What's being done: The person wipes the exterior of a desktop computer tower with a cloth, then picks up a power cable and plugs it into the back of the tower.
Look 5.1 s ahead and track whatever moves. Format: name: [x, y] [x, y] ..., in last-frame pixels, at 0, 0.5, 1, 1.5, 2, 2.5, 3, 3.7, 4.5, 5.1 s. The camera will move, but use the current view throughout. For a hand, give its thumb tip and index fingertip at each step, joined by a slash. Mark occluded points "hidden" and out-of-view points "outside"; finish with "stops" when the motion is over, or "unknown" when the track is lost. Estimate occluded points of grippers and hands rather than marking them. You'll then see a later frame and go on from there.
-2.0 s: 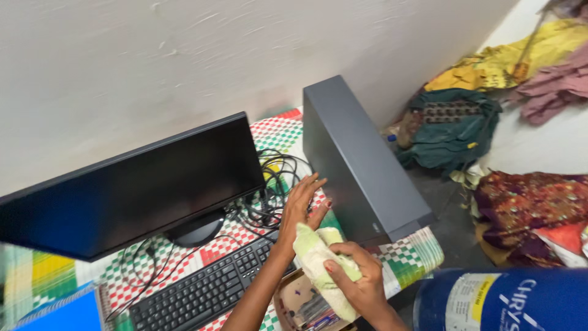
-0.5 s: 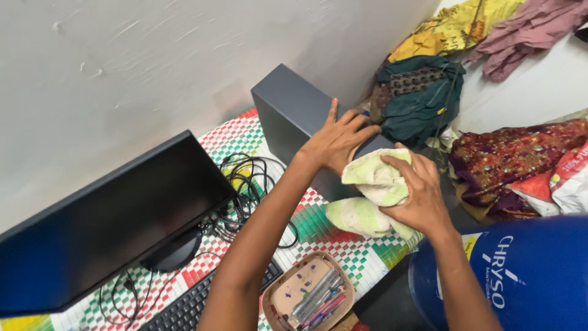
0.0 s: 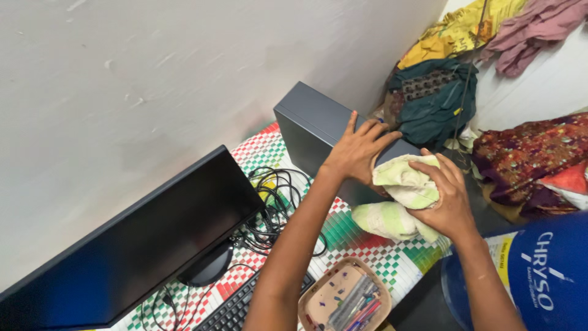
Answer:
light green and white cloth: [401, 193] [409, 214] [405, 141] [366, 144] [313, 112] [394, 156] [376, 150] [293, 102] [355, 129] [303, 91]
dark grey computer tower: [335, 143] [344, 140] [348, 148] stops
left hand: [383, 195]/[399, 132] [383, 190]/[398, 123] [366, 194]/[355, 123] [370, 190]/[360, 169] [407, 165]/[375, 154] [391, 173]/[368, 156] [390, 171]/[364, 164] [420, 129]/[372, 129] [394, 125]/[366, 113] [389, 126]/[360, 112]
right hand: [406, 203]/[412, 164] [433, 223]/[413, 191] [423, 175]/[416, 127] [399, 148]/[373, 144] [340, 118]/[316, 117] [423, 177]/[402, 163] [404, 156]/[384, 155] [317, 101]/[300, 101] [379, 161]/[367, 149] [317, 109]/[307, 116]

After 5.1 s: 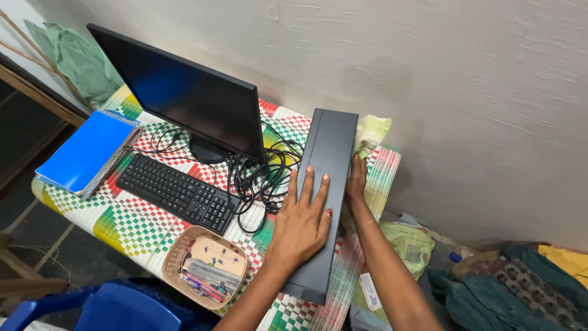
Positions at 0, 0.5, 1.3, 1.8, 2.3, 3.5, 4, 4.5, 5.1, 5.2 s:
light green and white cloth: [369, 135] [371, 195] [301, 302] [252, 276] [288, 310] [293, 314] [294, 325] outside [285, 221] [253, 230]
dark grey computer tower: [321, 200] [321, 200] [321, 200] [315, 192] [311, 197] [311, 210] [297, 212] [289, 215] [289, 215] [293, 210]
left hand: [328, 211]/[325, 175] [323, 194]/[314, 164] [269, 208]/[292, 185] [286, 231]/[301, 206] [288, 232]/[305, 207] [312, 235]/[330, 215] [289, 253]/[325, 235] [273, 267]/[325, 237] [295, 240]/[299, 204] [314, 234]/[322, 208]
right hand: [358, 157]/[352, 154] [355, 221]/[346, 212] [317, 290]/[313, 273] [255, 288]/[249, 282] [273, 301]/[326, 313] [281, 288]/[333, 280] [310, 303]/[328, 287] outside [326, 235]/[345, 212] [326, 243]/[349, 221]

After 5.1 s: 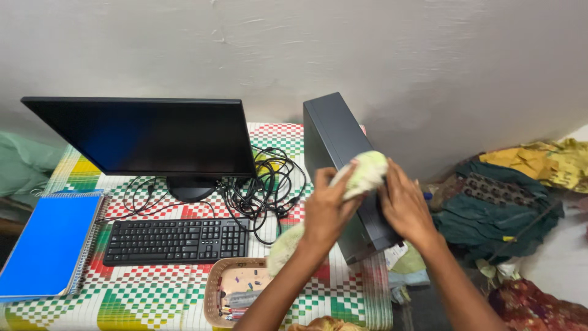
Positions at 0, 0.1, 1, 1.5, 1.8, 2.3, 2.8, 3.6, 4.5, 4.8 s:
light green and white cloth: [345, 188] [316, 213] [320, 201] [316, 131] [316, 189] [326, 167] [314, 212] [351, 200] [342, 230] [365, 274]
left hand: [360, 200]/[352, 168] [370, 190]/[370, 165] [335, 188]/[325, 176] [312, 126]/[295, 107] [311, 165]/[302, 144] [319, 146]/[310, 130] [311, 172]/[305, 168] [338, 200]/[332, 174] [334, 239]/[334, 227] [358, 243]/[362, 249]
right hand: [381, 186]/[385, 161] [380, 194]/[389, 169] [379, 192]/[386, 169] [380, 194]/[386, 169] [380, 194]/[385, 169] [380, 193]/[385, 167] [379, 193]/[385, 168] [375, 196]/[380, 170] [380, 224]/[386, 202] [357, 278]/[369, 280]

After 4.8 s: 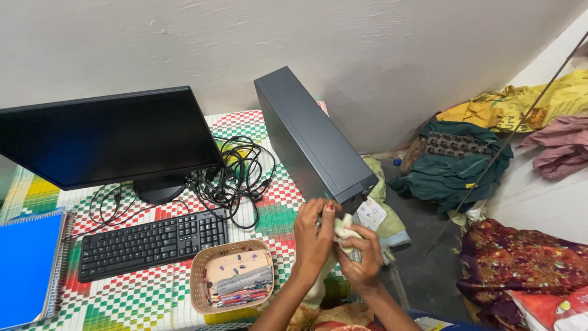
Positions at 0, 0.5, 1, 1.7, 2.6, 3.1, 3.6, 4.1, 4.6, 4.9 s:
light green and white cloth: [342, 234] [329, 241] [352, 244] [327, 144] [279, 75] [287, 73] [306, 78] [312, 99] [289, 73] [326, 116]
left hand: [330, 205]/[336, 211] [345, 181]/[351, 161] [344, 183]/[338, 152] [334, 170]/[291, 143] [372, 157]/[338, 125] [356, 124]/[320, 97] [352, 118]/[314, 94] [330, 115]/[305, 99] [327, 113]/[297, 96] [325, 106]/[295, 97]
right hand: [336, 240]/[346, 240] [337, 230]/[339, 227] [390, 229]/[388, 227] [336, 171]/[316, 161] [278, 80]/[269, 75] [295, 61]/[284, 75] [318, 90]/[312, 82] [333, 101]/[315, 101] [307, 85]/[290, 73] [342, 132]/[325, 119]

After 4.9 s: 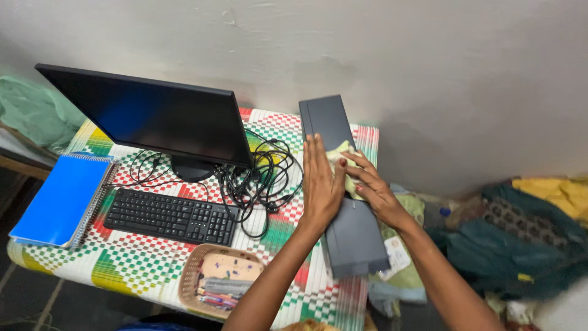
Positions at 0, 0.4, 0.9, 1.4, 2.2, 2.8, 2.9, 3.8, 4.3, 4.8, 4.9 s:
light green and white cloth: [345, 167] [371, 201] [380, 201] [327, 166] [302, 151] [334, 254] [333, 240] [310, 220] [302, 152] [314, 235] [314, 240]
dark grey computer tower: [340, 186] [340, 186] [340, 186] [340, 186] [340, 186] [340, 186] [340, 186] [332, 187] [330, 188] [326, 183] [325, 183]
left hand: [343, 161]/[318, 137] [345, 201]/[343, 172] [344, 228]/[345, 182] [344, 224]/[310, 178] [350, 224]/[311, 193] [352, 287]/[334, 244] [355, 266]/[336, 227] [311, 230]/[309, 209] [303, 139]/[299, 135] [316, 220]/[315, 219] [315, 227]/[317, 227]
right hand: [356, 189]/[342, 170] [399, 221]/[370, 203] [415, 182]/[417, 155] [327, 207]/[342, 169] [323, 170]/[304, 142] [354, 266]/[337, 212] [352, 250]/[336, 199] [318, 233]/[341, 178] [315, 236]/[337, 179] stops

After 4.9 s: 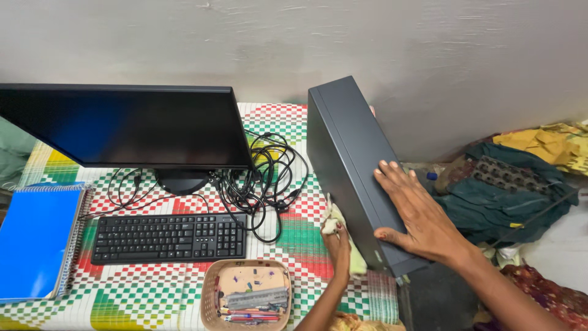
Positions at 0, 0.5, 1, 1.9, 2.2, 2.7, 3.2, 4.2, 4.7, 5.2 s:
light green and white cloth: [340, 232] [353, 207] [340, 260] [379, 277] [361, 269] [357, 275] [421, 236] [328, 88] [345, 105] [412, 195]
left hand: [340, 219]/[338, 218] [364, 237]/[353, 205] [334, 241]/[330, 237] [389, 256]/[398, 236] [399, 247]/[408, 221] [395, 245]/[402, 219] [389, 249]/[359, 207] [423, 204]/[372, 169] [424, 199]/[370, 166] [446, 231]/[383, 193]

